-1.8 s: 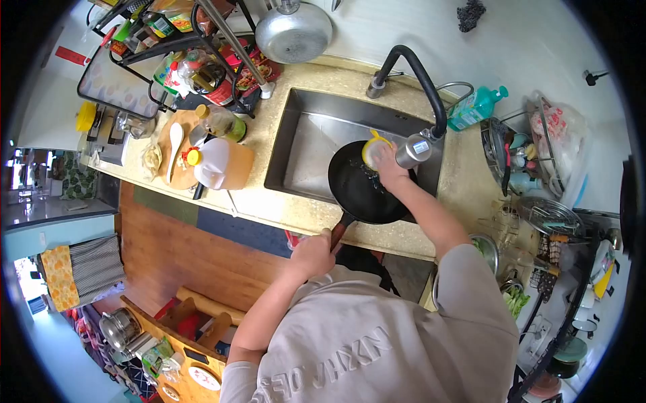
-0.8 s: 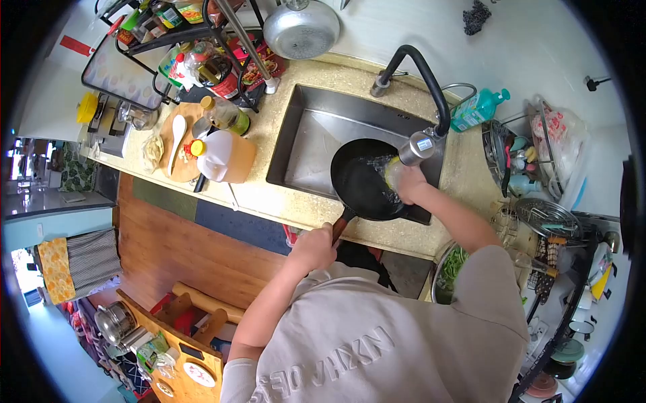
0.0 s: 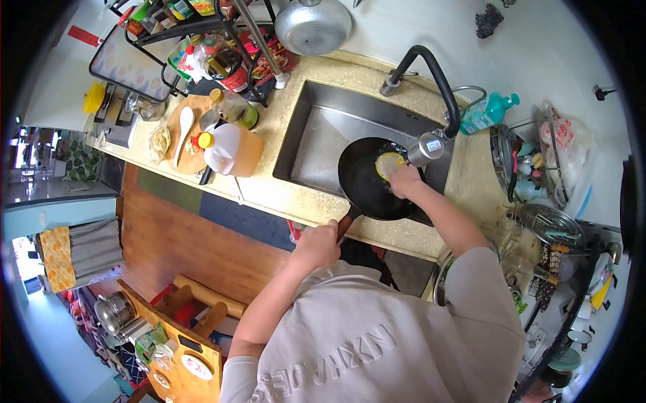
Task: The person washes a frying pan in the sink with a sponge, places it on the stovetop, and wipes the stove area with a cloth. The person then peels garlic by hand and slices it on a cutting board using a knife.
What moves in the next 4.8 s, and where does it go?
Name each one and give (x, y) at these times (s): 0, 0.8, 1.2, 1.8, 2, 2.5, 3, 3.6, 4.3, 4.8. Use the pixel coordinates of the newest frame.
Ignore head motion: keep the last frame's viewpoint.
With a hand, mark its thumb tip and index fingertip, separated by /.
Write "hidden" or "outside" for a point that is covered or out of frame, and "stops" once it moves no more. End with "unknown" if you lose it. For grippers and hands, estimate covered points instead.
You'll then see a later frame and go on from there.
yellow-edged round sponge: (389, 164) (392, 160) (352, 170) (356, 164) (366, 158) (392, 167) (351, 183) (383, 218) (394, 181) (398, 150)
right hand: (397, 184)/(396, 180) (393, 169)/(391, 166) (356, 179)/(353, 176) (359, 174)/(354, 170) (366, 169)/(360, 162) (399, 178)/(398, 178) (350, 179)/(348, 174) (382, 221)/(385, 222) (391, 189)/(394, 180) (401, 138)/(400, 137)

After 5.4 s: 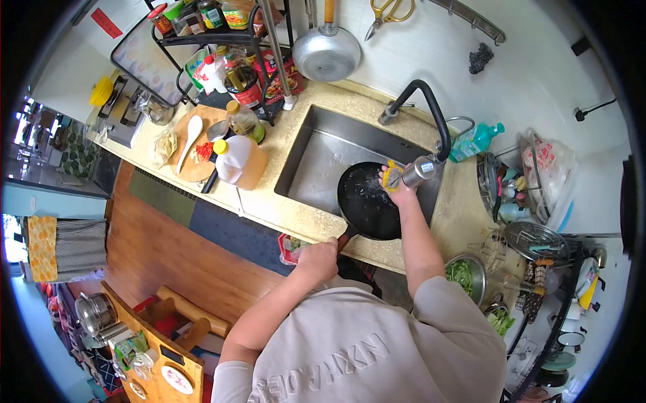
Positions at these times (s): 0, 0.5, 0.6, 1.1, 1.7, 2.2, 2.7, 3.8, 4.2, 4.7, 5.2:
black frying pan: (374, 201) (374, 200) (373, 201) (374, 200) (374, 200) (373, 200) (367, 198) (340, 174) (336, 172) (343, 176) (348, 173)
yellow-edged round sponge: (391, 176) (389, 176) (391, 178) (394, 182) (396, 188) (390, 183) (369, 165) (423, 28) (420, 23) (423, 17) (399, 30)
left hand: (332, 261)/(328, 250) (329, 260)/(327, 251) (329, 261)/(327, 252) (329, 262)/(327, 250) (330, 261)/(328, 250) (329, 261)/(327, 249) (328, 248)/(328, 244) (312, 239)/(312, 230) (307, 240)/(308, 231) (312, 242)/(313, 233) (312, 242)/(315, 233)
right hand: (410, 163)/(391, 167) (391, 169)/(393, 169) (394, 167)/(395, 171) (396, 168)/(393, 173) (401, 168)/(395, 177) (394, 166)/(390, 172) (362, 154)/(361, 154) (423, 15)/(425, 11) (420, 10)/(423, 7) (417, 10)/(423, 2) (470, 47)/(493, 52)

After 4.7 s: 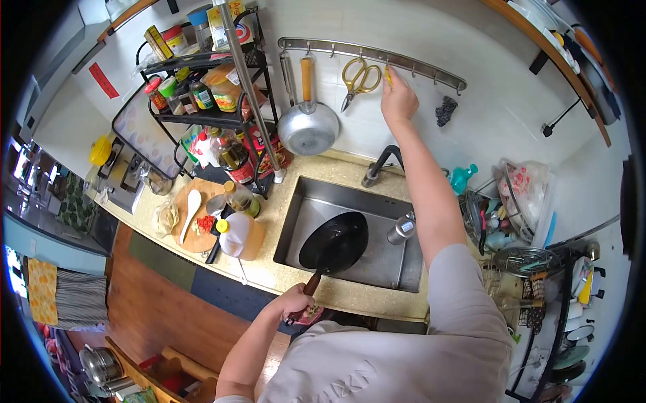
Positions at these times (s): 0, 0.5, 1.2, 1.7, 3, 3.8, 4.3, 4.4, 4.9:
black frying pan: (334, 243) (338, 240) (359, 246) (366, 265) stops
yellow-edged round sponge: (390, 81) (375, 105) stops
steel wool scrubber: (445, 111) (449, 104) (496, 126) (379, 257) (347, 262) (370, 253) (374, 260) (373, 281) (378, 273)
left hand: (312, 304)/(312, 296) (312, 305)/(314, 296) (324, 306)/(319, 298) (318, 322)/(316, 312) (329, 322)/(320, 312) stops
right hand: (383, 79)/(388, 69) (434, 103)/(456, 102) (484, 120)/(501, 123) (382, 264)/(383, 255) (351, 267)/(348, 267) (373, 267)/(371, 264) (378, 265)/(373, 262) (378, 287)/(374, 286) (378, 275)/(377, 273)

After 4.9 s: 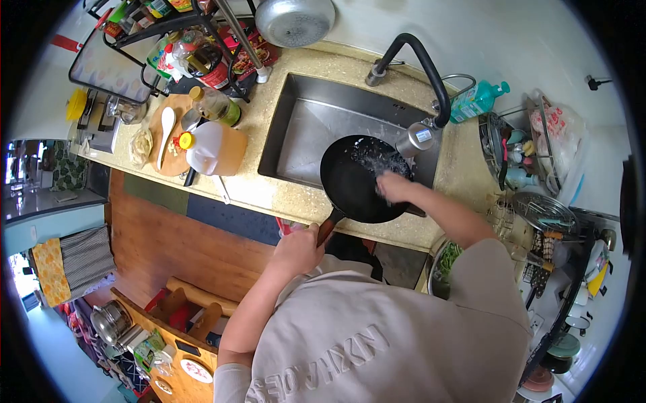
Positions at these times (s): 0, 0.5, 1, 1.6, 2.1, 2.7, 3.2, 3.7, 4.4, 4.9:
steel wool scrubber: (382, 188) (380, 189) (375, 200) (348, 185) (350, 172) (374, 181) (377, 199) (377, 169) (376, 151) (338, 156)
right hand: (381, 191)/(380, 189) (382, 192)/(382, 192) (380, 206)/(378, 201) (354, 193)/(354, 193) (353, 180)/(354, 179) (376, 185)/(374, 184) (380, 202)/(380, 201) (384, 176)/(380, 172) (379, 163)/(378, 160) (338, 169)/(335, 168)

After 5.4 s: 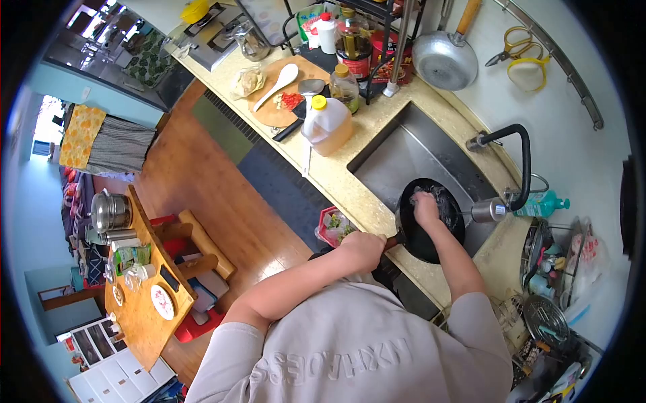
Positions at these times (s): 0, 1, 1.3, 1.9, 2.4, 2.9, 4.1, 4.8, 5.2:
steel wool scrubber: (417, 195) (416, 243) (426, 194) (417, 200) (416, 210) (428, 212) (439, 230) (449, 218) (412, 194)
left hand: (371, 256)/(374, 247) (378, 255)/(373, 242) (372, 252)/(372, 243) (372, 254)/(371, 245) (382, 258)/(370, 245) (380, 258)/(370, 244) (387, 254)/(373, 243) (374, 255)/(372, 246) (372, 256)/(370, 247)
right hand: (419, 202)/(414, 199) (418, 249)/(416, 248) (427, 202)/(425, 198) (417, 207)/(417, 200) (417, 217)/(417, 212) (427, 219)/(428, 215) (440, 233)/(438, 231) (446, 227)/(446, 225) (409, 200)/(409, 199)

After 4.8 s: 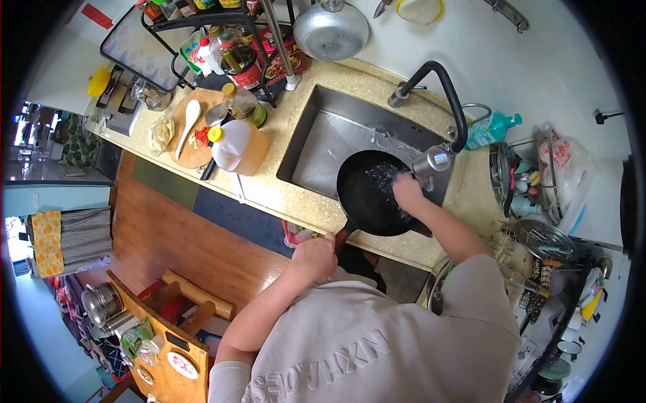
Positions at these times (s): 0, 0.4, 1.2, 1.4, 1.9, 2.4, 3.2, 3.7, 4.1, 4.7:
steel wool scrubber: (399, 181) (349, 175) (365, 158) (402, 185) (365, 167) (347, 197) (368, 180) (383, 187) (371, 188) (390, 215)
right hand: (399, 191)/(399, 190) (349, 182)/(348, 181) (365, 167)/(363, 166) (400, 196)/(400, 193) (366, 173)/(364, 173) (350, 201)/(347, 199) (368, 188)/(370, 186) (384, 194)/(385, 192) (374, 197)/(375, 193) (393, 220)/(391, 216)

